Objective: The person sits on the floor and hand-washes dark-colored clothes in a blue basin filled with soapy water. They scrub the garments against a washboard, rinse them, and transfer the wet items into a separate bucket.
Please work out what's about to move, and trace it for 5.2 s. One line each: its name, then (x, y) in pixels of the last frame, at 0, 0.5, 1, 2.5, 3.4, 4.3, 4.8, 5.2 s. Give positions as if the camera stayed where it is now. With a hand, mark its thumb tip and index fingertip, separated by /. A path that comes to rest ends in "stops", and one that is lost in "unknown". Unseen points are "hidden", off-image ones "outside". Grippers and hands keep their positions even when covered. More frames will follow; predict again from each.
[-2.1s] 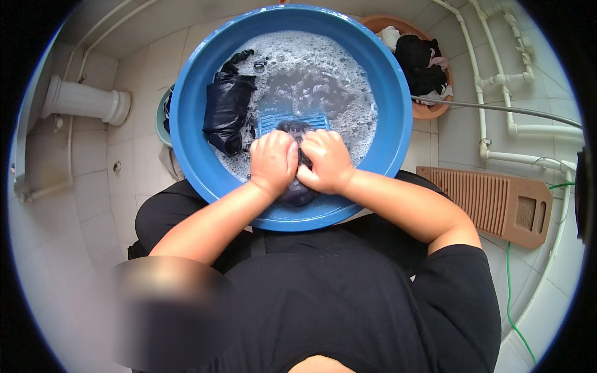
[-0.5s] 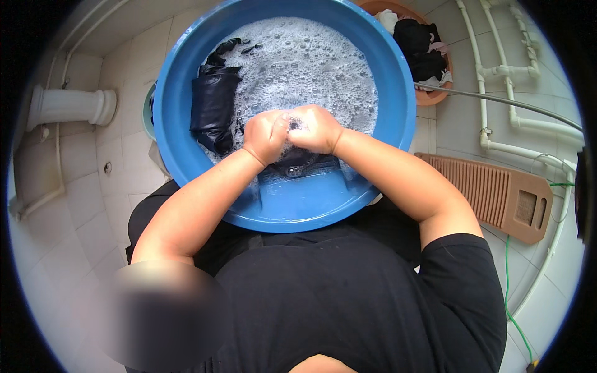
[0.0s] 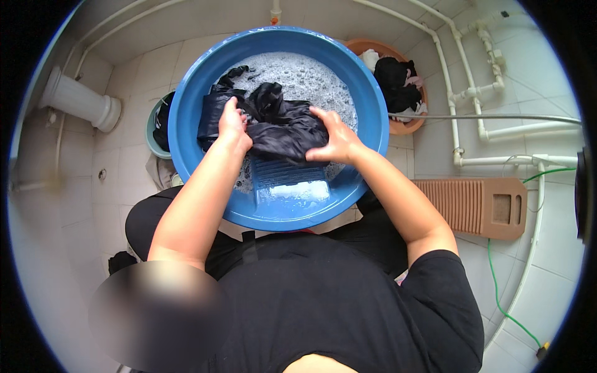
dark grey wet garment: (282, 126) (304, 96) (313, 84) (312, 82) (301, 59) (289, 161) (285, 156) (280, 148)
left hand: (238, 96)/(250, 106) (292, 150)/(281, 129) (296, 151)/(286, 128) (296, 150)/(286, 127) (285, 105)/(268, 83) (285, 136)/(283, 135) (276, 126)/(274, 124) (271, 118)/(262, 118)
right hand: (310, 147)/(314, 109) (324, 123)/(316, 99) (326, 121)/(329, 109) (321, 117)/(320, 99) (354, 54)/(334, 38) (290, 154)/(295, 144) (285, 140)/(295, 131) (277, 125)/(288, 118)

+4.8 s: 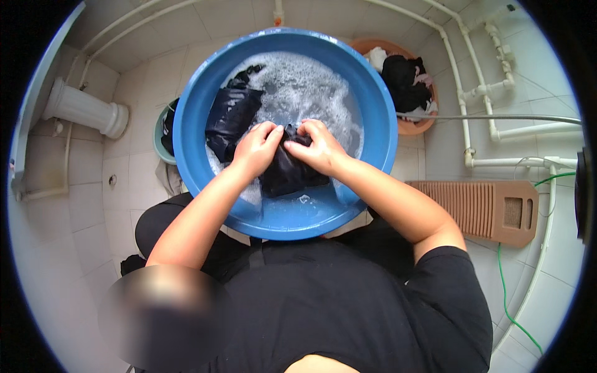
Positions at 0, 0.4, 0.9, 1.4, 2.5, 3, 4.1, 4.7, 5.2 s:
dark grey wet garment: (291, 163) (286, 154) (282, 156) (291, 171) (287, 173) (297, 150) (271, 143) (288, 137) (302, 145)
left hand: (280, 132)/(278, 130) (276, 124)/(267, 123) (275, 122)/(269, 127) (286, 140)/(283, 139) (285, 144)/(286, 153) (252, 162)/(244, 152) (191, 102)/(217, 96) (255, 153)/(246, 139) (256, 179)/(243, 152)
right hand: (289, 147)/(301, 137) (281, 131)/(293, 122) (278, 135)/(288, 131) (285, 157)/(286, 144) (284, 159)/(285, 155) (336, 154)/(341, 114) (347, 116)/(349, 94) (333, 130)/(335, 111) (352, 89)/(348, 88)

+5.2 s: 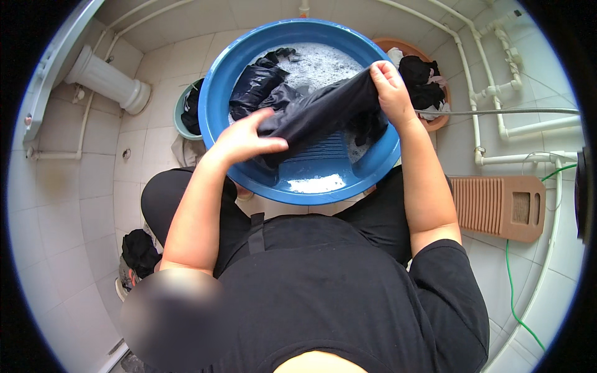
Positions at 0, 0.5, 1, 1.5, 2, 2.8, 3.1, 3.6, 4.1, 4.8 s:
dark grey wet garment: (322, 114) (289, 109) (327, 116) (287, 107) (287, 108) (268, 104) (275, 105) (259, 105) (268, 106) (270, 96)
left hand: (277, 141)/(266, 119) (236, 77)/(268, 76) (312, 132)/(317, 110) (251, 82)/(275, 76) (228, 84)/(224, 72) (310, 114)/(316, 102) (308, 103)/(322, 119) (298, 100)/(306, 110) (301, 99)/(314, 104) (289, 120)/(287, 98)
right hand: (369, 68)/(365, 68) (351, 112)/(349, 108) (356, 86)/(352, 78) (354, 94)/(350, 95) (354, 92)/(361, 82) (338, 123)/(343, 105) (343, 103)/(342, 95) (287, 135)/(290, 130) (326, 99)/(332, 101) (330, 109)/(338, 100)

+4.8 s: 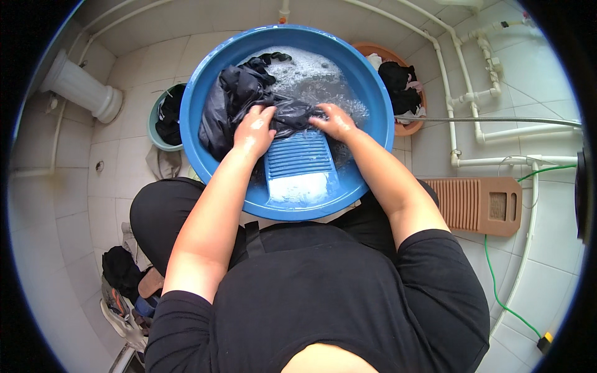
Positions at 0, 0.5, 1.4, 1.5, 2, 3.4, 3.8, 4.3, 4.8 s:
dark grey wet garment: (252, 104) (260, 124) (250, 133) (256, 131) (257, 133) (270, 133) (279, 134) (278, 127) (280, 141)
left hand: (274, 131)/(272, 108) (288, 126)/(277, 120) (271, 108)/(282, 111) (264, 111)/(275, 121) (268, 107)/(277, 121) (273, 116)/(288, 115) (279, 116)/(291, 111) (264, 99)/(274, 91) (276, 111)/(287, 111)
right hand: (312, 118)/(320, 107) (328, 103)/(330, 107) (276, 117)/(282, 126) (259, 145)/(269, 148) (280, 127)/(288, 128) (282, 122)/(288, 115) (319, 92)/(330, 90) (311, 96)/(310, 95) (282, 113)/(287, 115)

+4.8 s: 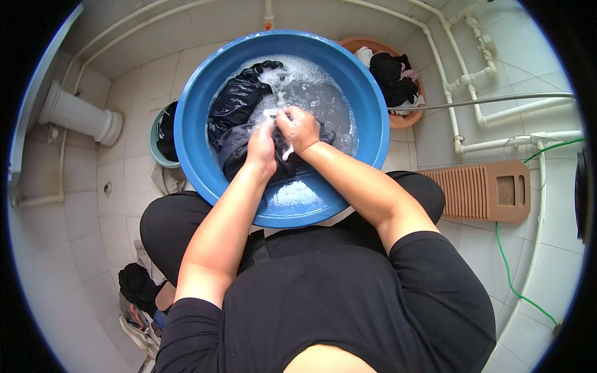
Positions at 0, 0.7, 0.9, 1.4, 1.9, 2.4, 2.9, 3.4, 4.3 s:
dark grey wet garment: (273, 149) (281, 137) (276, 134) (269, 145) (280, 142) (272, 135) (270, 141) (272, 140) (292, 149)
left hand: (267, 120)/(277, 118) (272, 122)/(265, 113) (261, 117)/(264, 106) (261, 118)/(274, 114) (261, 117)/(275, 115) (251, 108)/(269, 102) (257, 119)/(273, 116) (309, 139)/(310, 121) (263, 151)/(265, 141)
right hand: (271, 122)/(277, 123) (311, 119)/(327, 116) (303, 105)/(308, 101) (263, 128)/(271, 128) (300, 101)/(313, 95) (289, 114)/(293, 107) (272, 127)/(278, 126) (330, 104)/(327, 95) (315, 134)/(325, 145)

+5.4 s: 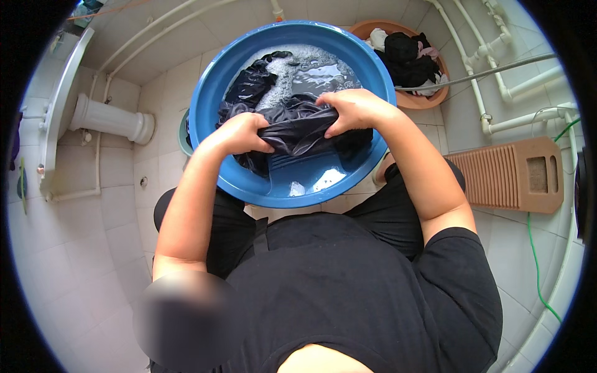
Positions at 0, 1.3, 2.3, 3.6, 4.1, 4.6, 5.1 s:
dark grey wet garment: (297, 129) (289, 112) (279, 127) (284, 125) (294, 127) (292, 117) (279, 125)
left hand: (268, 150)/(267, 135) (290, 110)/(277, 96) (270, 102)/(279, 99) (272, 107)/(279, 104) (282, 101)/(293, 107) (268, 92)/(279, 91) (263, 103)/(277, 105)
right hand: (330, 135)/(322, 106) (308, 93)/(321, 81) (260, 107)/(267, 105) (258, 117)/(266, 111) (302, 88)/(314, 72) (304, 90)/(311, 81) (250, 126)/(257, 124)

